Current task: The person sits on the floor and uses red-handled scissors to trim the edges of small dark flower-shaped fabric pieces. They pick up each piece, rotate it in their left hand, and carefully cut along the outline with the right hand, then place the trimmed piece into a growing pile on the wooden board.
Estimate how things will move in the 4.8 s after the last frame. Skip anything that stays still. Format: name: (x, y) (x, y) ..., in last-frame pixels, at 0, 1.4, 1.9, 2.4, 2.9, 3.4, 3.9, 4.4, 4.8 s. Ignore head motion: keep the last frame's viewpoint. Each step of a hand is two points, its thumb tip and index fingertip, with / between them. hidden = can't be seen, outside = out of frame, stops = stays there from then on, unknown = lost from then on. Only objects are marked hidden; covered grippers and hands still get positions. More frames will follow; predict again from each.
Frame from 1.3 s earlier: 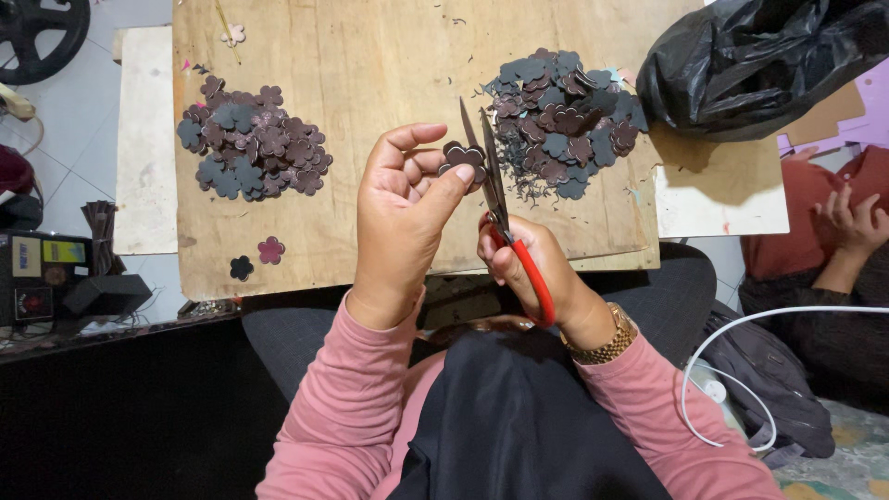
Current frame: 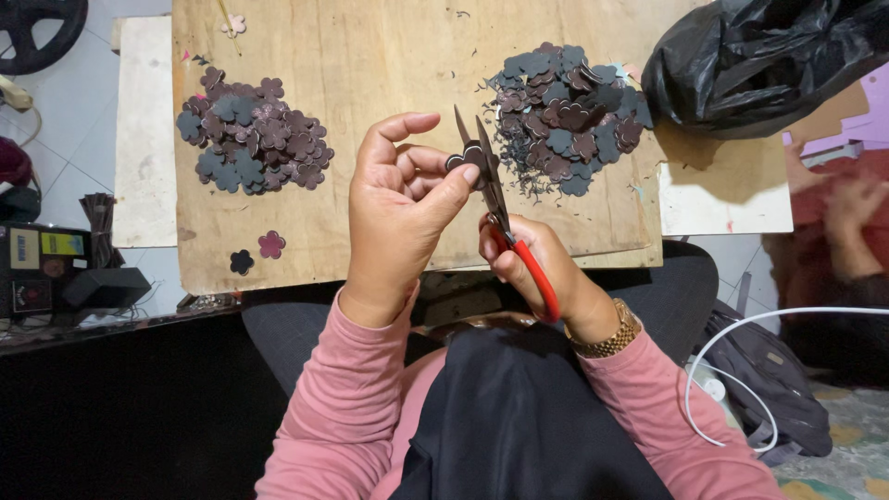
red-handled scissors: (501, 225) (554, 187) (572, 166) (591, 165) (523, 216) (515, 226) stops
dark brown fabric flower: (471, 164) (492, 194) (482, 176) (499, 189) (482, 184) (499, 200) (495, 201) stops
left hand: (468, 173)/(433, 120) (482, 196)/(470, 146) (464, 180)/(451, 142) (485, 181)/(495, 152) (477, 183)/(476, 168) (491, 199)/(490, 184) (489, 189)/(486, 187) (488, 185)/(488, 182) (486, 184)/(483, 179)
right hand: (502, 263)/(488, 256) (504, 213)/(496, 203) (523, 185)/(526, 183) (526, 194)/(535, 178) (494, 257)/(489, 226) (487, 267)/(480, 230) (492, 270)/(480, 235) (505, 254)/(480, 245) (508, 256)/(487, 256)

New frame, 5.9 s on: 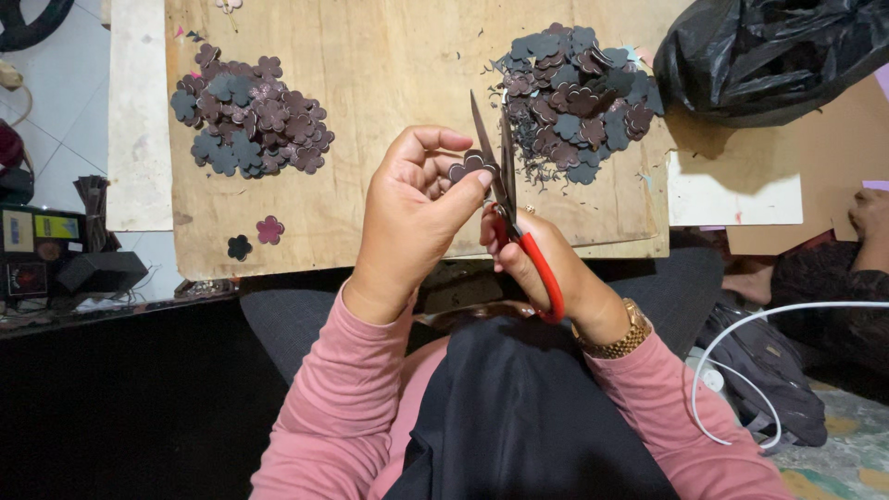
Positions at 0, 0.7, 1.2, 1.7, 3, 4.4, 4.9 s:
dark brown fabric flower: (474, 171) (470, 169) (469, 165) (465, 161) (469, 159) (496, 186) (498, 187)
left hand: (481, 176)/(465, 142) (481, 176)/(456, 146) (477, 173)/(456, 137) (471, 168)/(449, 131) (473, 168)/(445, 130) (494, 186)/(493, 180) (498, 185)/(495, 180)
right hand: (507, 254)/(486, 241) (505, 246)/(487, 241) (503, 243)/(487, 240) (501, 243)/(489, 241) (511, 250)/(499, 255) (521, 260)/(491, 243) (520, 258)/(489, 238)

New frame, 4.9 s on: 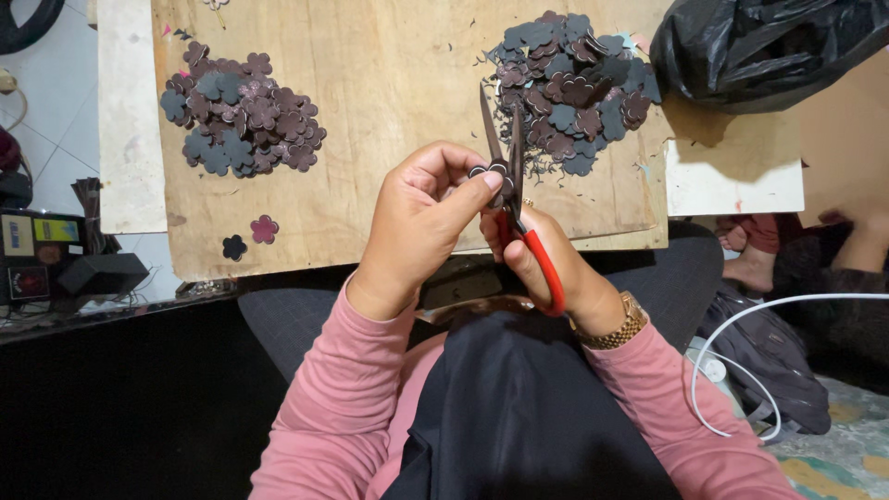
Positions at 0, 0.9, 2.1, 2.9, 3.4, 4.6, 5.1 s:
dark brown fabric flower: (492, 181) (480, 176) (455, 163) (459, 152) (463, 159) (449, 156) (455, 153)
left hand: (492, 179)/(489, 174) (481, 173)/(482, 164) (468, 161)/(465, 155) (465, 162)/(454, 133) (471, 169)/(454, 135) (456, 167)/(433, 123) (447, 158)/(441, 147)
right hand: (515, 253)/(486, 233) (508, 244)/(490, 236) (500, 237)/(491, 244) (505, 242)/(495, 252) (502, 251)/(489, 241) (498, 250)/(498, 255) (519, 244)/(494, 250)

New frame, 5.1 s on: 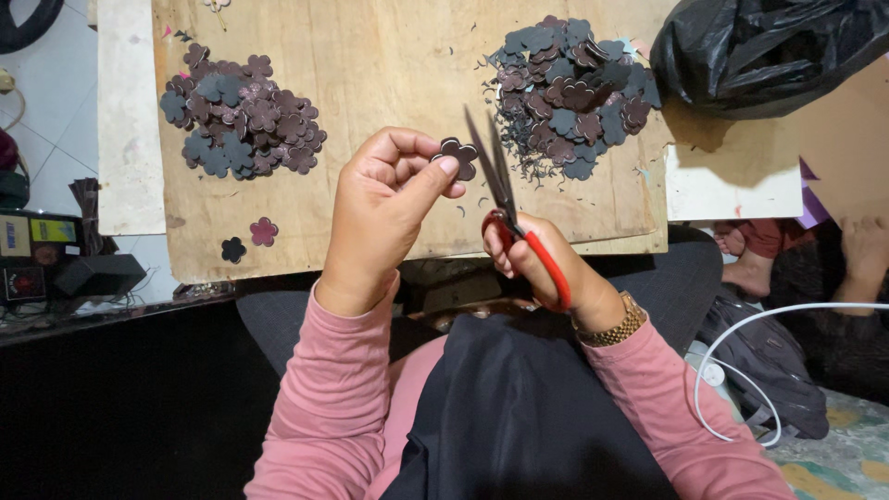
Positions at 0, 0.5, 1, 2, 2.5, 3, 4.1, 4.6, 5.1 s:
dark brown fabric flower: (456, 157) (466, 169) (494, 188) (499, 192) (504, 187) (489, 178) (469, 171) (468, 171) (458, 170)
left hand: (448, 162)/(442, 151) (464, 172)/(457, 158) (487, 189)/(486, 177) (491, 186)/(484, 185) (496, 184)/(485, 183) (480, 177)/(475, 168) (473, 174)/(461, 145) stops
right hand: (519, 248)/(494, 253) (517, 259)/(478, 245) (525, 256)/(480, 245) (520, 259)/(481, 244) (506, 244)/(481, 230) (504, 233)/(487, 229) (504, 253)/(478, 242) (503, 246)/(484, 247) (500, 247)/(489, 252)

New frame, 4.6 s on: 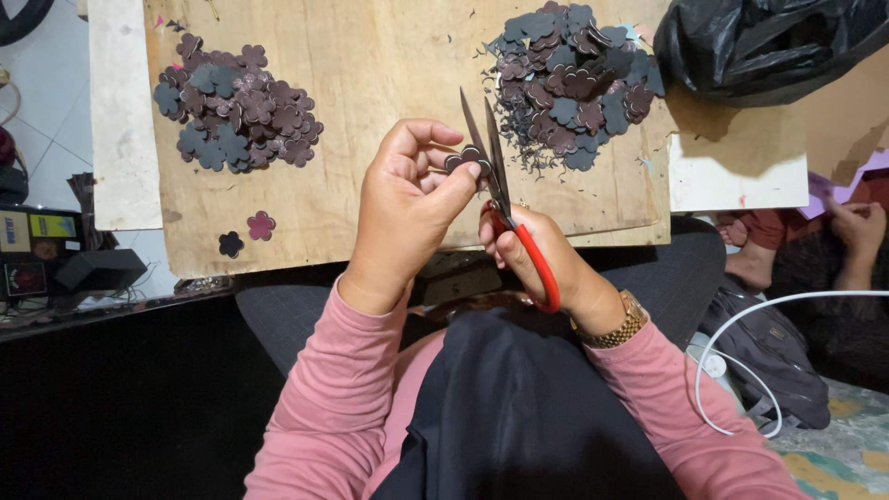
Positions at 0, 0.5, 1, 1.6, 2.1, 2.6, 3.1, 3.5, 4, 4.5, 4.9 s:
dark brown fabric flower: (467, 162) (457, 161) (467, 163) (467, 160) (472, 163) (475, 166) (491, 179) stops
left hand: (472, 167)/(457, 136) (469, 166)/(460, 136) (475, 170)/(454, 139) (467, 165)/(463, 151) (477, 173)/(460, 141) (479, 176)/(465, 153) (484, 176)/(481, 173) (492, 183)/(484, 175) (494, 178)/(484, 171) (485, 172)/(486, 168) (485, 170)/(486, 167)
right hand: (503, 239)/(484, 239) (500, 240)/(489, 244) (504, 252)/(482, 238) (510, 250)/(484, 241) (502, 258)/(485, 236) (503, 253)/(484, 228) (518, 258)/(484, 240) (514, 256)/(487, 237) (511, 249)/(488, 236) (514, 252)/(484, 243) (507, 246)/(488, 241)

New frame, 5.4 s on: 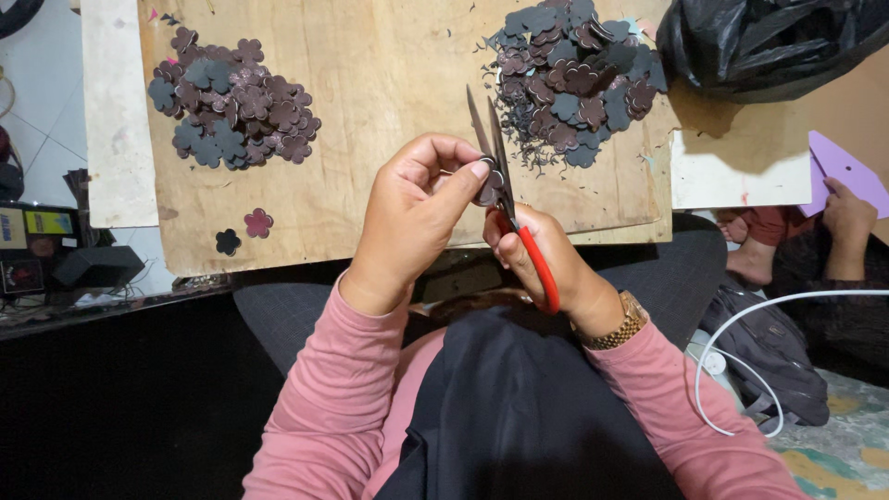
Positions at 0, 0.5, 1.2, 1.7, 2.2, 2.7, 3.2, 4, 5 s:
red-handled scissors: (508, 211) (508, 212) (504, 216) (500, 216) (500, 216) (506, 206) (554, 172) (561, 157) (572, 151)
dark brown fabric flower: (486, 181) (479, 180) (458, 170) (446, 158) (444, 153) (450, 149) (454, 135) (446, 121) (353, 88)
left hand: (479, 169)/(478, 161) (473, 168)/(471, 156) (467, 170)/(452, 137) (457, 163)/(439, 120) (453, 158)/(433, 111) (448, 151)/(429, 112) (455, 145)/(450, 99) (335, 104)/(441, 70) (319, 74)/(336, 78)
right hand: (506, 242)/(491, 242) (503, 238)/(497, 247) (499, 241)/(497, 248) (492, 242)/(495, 250) (493, 243)/(498, 250) (497, 230)/(500, 240) (577, 184)/(526, 210) (587, 162)/(536, 196) (580, 163)/(546, 192)

